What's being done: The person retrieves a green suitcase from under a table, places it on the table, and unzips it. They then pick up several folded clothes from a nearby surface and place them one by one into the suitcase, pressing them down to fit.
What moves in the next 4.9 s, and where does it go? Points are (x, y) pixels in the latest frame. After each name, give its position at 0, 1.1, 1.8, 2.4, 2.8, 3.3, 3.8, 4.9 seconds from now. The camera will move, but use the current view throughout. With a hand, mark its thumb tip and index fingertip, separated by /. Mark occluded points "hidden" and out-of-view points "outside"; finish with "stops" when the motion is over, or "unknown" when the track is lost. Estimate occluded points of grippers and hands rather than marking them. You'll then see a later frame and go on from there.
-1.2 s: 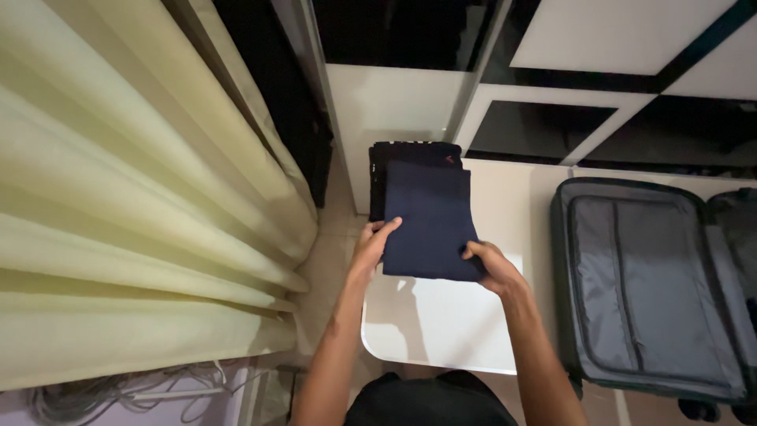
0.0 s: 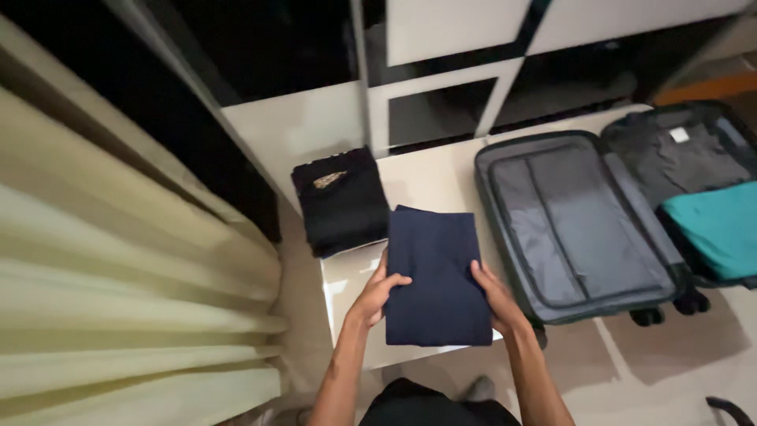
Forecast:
folded navy garment: (435, 278) (718, 368) (744, 244) (687, 173) (691, 176) (689, 178) (696, 168) (694, 153)
left hand: (406, 282)/(397, 243) outside outside (728, 150)/(694, 151) (731, 156)/(695, 150) (753, 147)/(734, 126) outside/(737, 163) (747, 250)/(742, 274)
right hand: (475, 264)/(468, 256) outside outside outside outside (745, 145)/(752, 121) outside (748, 236)/(749, 249)

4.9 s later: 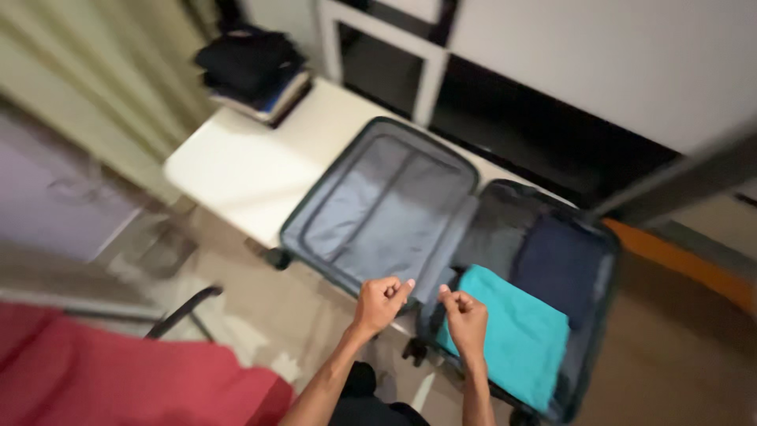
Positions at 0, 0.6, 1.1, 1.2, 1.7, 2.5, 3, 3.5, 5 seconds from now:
folded black garment: (246, 62) (246, 62) (246, 62) (246, 62) (246, 62) (234, 71) (230, 69) (212, 124) (338, 330)
left hand: (410, 282)/(397, 300) (226, 265)/(233, 260) (135, 211)/(141, 207) (137, 196)/(145, 193) (145, 95)/(148, 90) (171, 47)/(165, 48) (140, 26)/(165, 34) (139, 65)/(165, 73) (324, 297)/(347, 283)
right hand: (442, 288)/(441, 304) (253, 250)/(254, 246) (187, 197)/(191, 194) (190, 184)/(194, 182) (187, 92)/(198, 93) (198, 54)/(206, 65) (197, 54)/(209, 58) (165, 114)/(191, 103) (330, 349)/(359, 342)

